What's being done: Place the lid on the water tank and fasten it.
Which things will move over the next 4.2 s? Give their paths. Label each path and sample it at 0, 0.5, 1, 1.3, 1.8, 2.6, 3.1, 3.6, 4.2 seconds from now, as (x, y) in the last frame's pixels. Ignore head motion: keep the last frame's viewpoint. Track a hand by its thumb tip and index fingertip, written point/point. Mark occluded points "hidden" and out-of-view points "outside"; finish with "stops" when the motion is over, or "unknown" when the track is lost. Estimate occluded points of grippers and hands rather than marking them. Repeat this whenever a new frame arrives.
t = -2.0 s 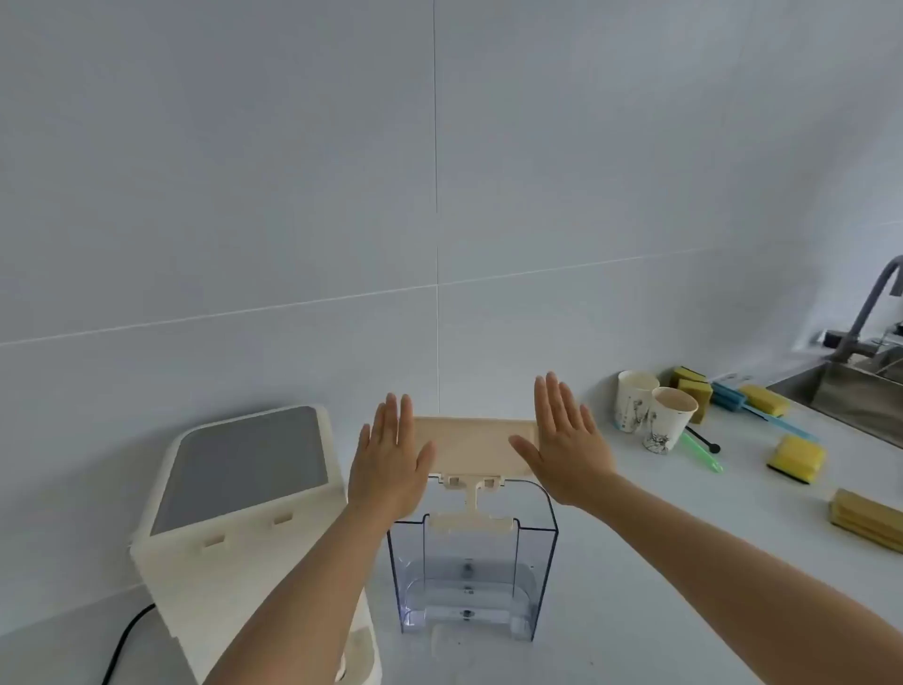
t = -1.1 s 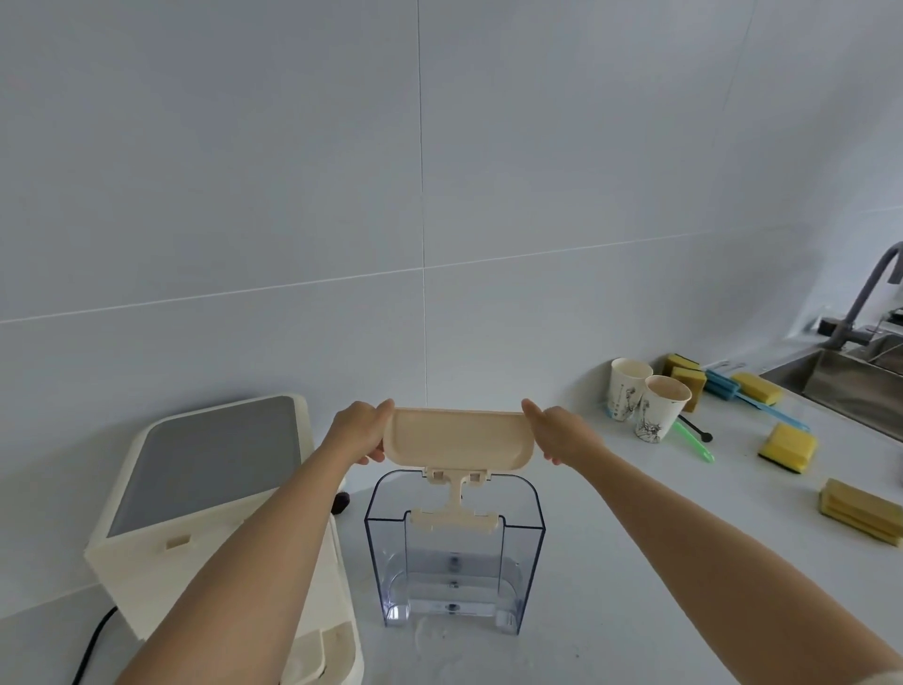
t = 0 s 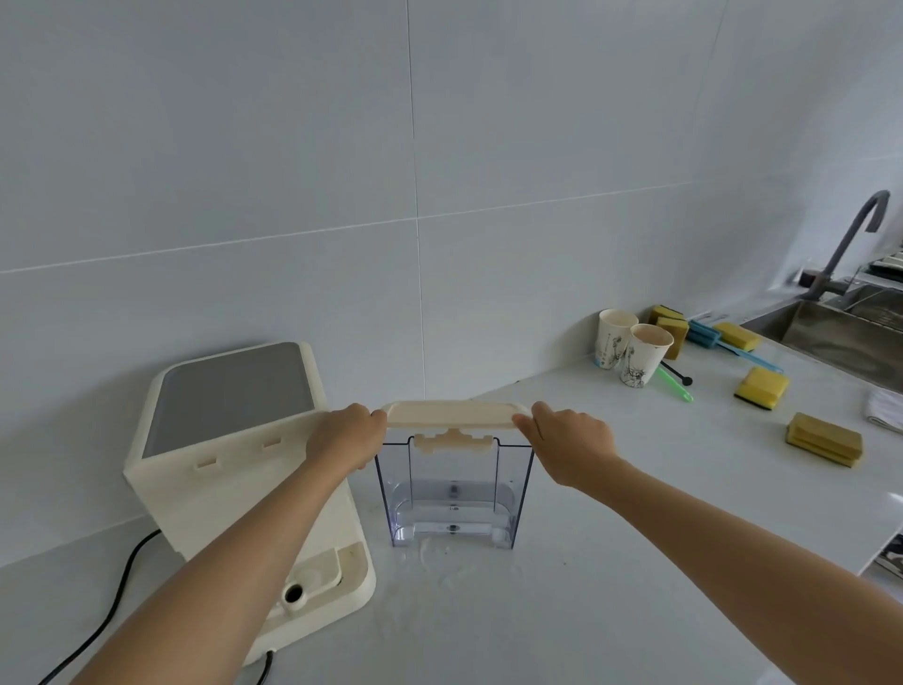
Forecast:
clear plastic water tank: (454, 483) (454, 483) (455, 485) (456, 485) (458, 486) (474, 501) stops
cream tank lid: (454, 414) (452, 423) (451, 422) (450, 423) (455, 424) (473, 434) stops
left hand: (367, 417)/(365, 444) (342, 444)/(352, 438) (404, 429)/(368, 437) (422, 421)/(388, 454) (423, 414)/(397, 439) (452, 388)/(455, 403) (489, 413)/(437, 393) (516, 473)/(446, 414) (463, 484)/(432, 435)
right hand: (528, 421)/(530, 413) (510, 432)/(537, 435) (479, 390)/(496, 363) (468, 408)/(473, 382) (475, 423)/(499, 430) (474, 459)/(492, 457) (492, 399)/(507, 400) (438, 403)/(436, 383) (474, 405)/(488, 397)

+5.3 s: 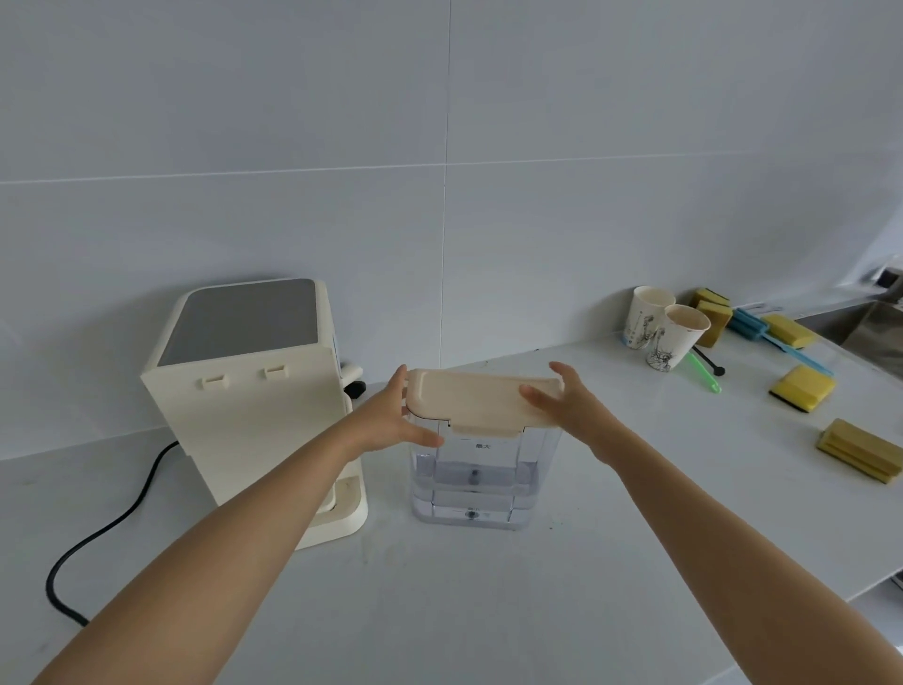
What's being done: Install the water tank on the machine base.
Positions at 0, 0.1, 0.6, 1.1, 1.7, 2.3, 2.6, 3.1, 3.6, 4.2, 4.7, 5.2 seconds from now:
clear plastic water tank: (478, 456) (478, 456) (482, 457) (480, 458) (427, 417) (279, 390) (244, 392) (242, 393) (249, 414) (261, 446) stops
cream tank lid: (484, 398) (484, 399) (484, 401) (482, 400) (424, 342) (262, 296) (229, 298) (230, 309) (241, 337) (255, 376) stops
left hand: (442, 440)/(405, 366) (444, 446)/(420, 380) (455, 469)/(428, 413) (447, 473)/(428, 423) (394, 439)/(370, 396) (231, 424)/(223, 383) (195, 425)/(188, 385) (191, 423)/(186, 386) (197, 445)/(202, 407) (212, 478)/(214, 439) (217, 483)/(215, 447) (218, 483)/(215, 451)
right hand: (518, 383)/(544, 361) (523, 393)/(554, 361) (513, 471)/(531, 407) (507, 481)/(528, 425) (464, 438)/(478, 379) (324, 404)/(354, 327) (294, 406)/(320, 337) (284, 418)/(305, 356) (282, 440)/(311, 376) (297, 464)/(318, 401) (300, 467)/(321, 402) (303, 470)/(324, 406)

